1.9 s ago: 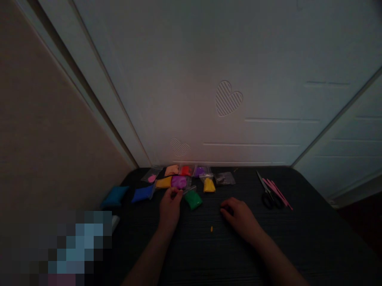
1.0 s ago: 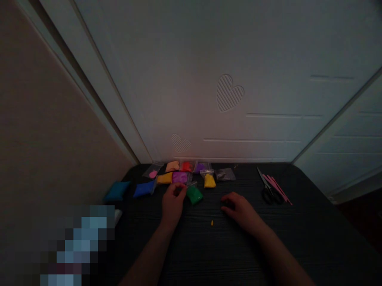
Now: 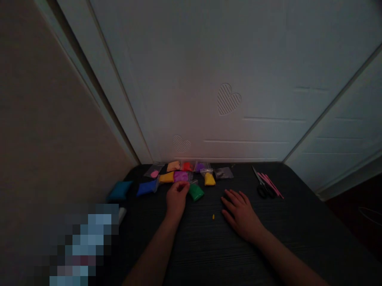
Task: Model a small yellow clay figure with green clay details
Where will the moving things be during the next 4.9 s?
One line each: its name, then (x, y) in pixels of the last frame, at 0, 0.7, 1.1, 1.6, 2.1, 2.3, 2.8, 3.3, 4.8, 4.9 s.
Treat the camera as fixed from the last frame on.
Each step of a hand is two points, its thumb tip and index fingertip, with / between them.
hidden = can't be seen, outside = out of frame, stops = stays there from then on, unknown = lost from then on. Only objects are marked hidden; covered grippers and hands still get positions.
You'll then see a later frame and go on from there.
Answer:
right hand: (226, 212)/(221, 199) (226, 214)/(221, 202) (226, 214)/(221, 202) (225, 220)/(220, 204) (227, 212)/(226, 195) (227, 209)/(226, 192) (224, 203)/(223, 196) (225, 199)/(224, 199) (225, 220)/(220, 202) (226, 218)/(222, 200)

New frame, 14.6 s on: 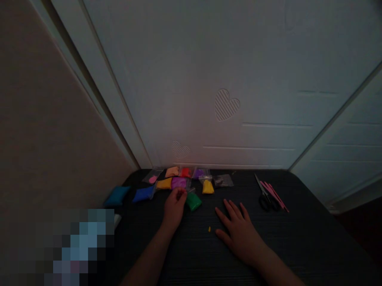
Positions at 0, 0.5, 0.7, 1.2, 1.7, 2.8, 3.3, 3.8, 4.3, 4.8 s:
bag of green clay: (193, 201) (193, 201) (195, 202) (193, 195) (192, 193) (194, 189) stops
left hand: (186, 192)/(187, 193) (187, 193)/(188, 193) (196, 199)/(196, 194) (197, 198)/(196, 190) (193, 202)/(192, 191) (193, 198)/(194, 197) stops

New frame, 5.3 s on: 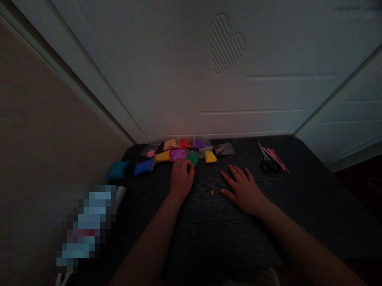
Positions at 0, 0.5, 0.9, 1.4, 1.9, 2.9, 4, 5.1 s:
left hand: (191, 166)/(192, 167) (192, 167)/(193, 167) (192, 167)/(193, 167) (192, 166)/(193, 167) (192, 166)/(192, 167) (192, 167)/(194, 167) (204, 173)/(208, 169) (215, 182)/(218, 179)

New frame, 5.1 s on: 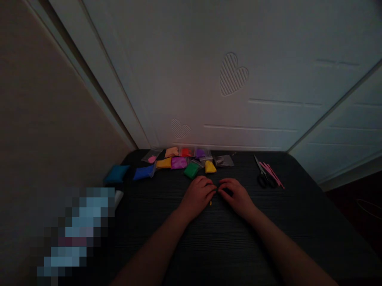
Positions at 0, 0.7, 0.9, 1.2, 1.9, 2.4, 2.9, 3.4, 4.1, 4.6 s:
black-handled scissors: (263, 173) (263, 173) (263, 173) (263, 173) (263, 173) (260, 174) (254, 174) (235, 200) (229, 202) (228, 205)
small piece of green clay: (217, 189) hidden hidden hidden hidden hidden hidden hidden (210, 176) (211, 179)
left hand: (215, 192)/(218, 189) (211, 187)/(213, 185) (208, 185)/(210, 184) (206, 182)/(208, 181) (205, 180)/(206, 180) (204, 179)/(206, 180) (204, 180)/(205, 179) (203, 176)/(205, 177) (207, 177)/(208, 177) (208, 180)/(209, 179)
right hand: (222, 191)/(219, 191) (225, 188)/(221, 184) (226, 187)/(223, 184) (235, 181)/(232, 179) (271, 175)/(271, 176) (261, 181)/(261, 178) (255, 183)/(258, 182) (233, 210)/(228, 205) (228, 215)/(229, 201) (229, 219)/(228, 205)

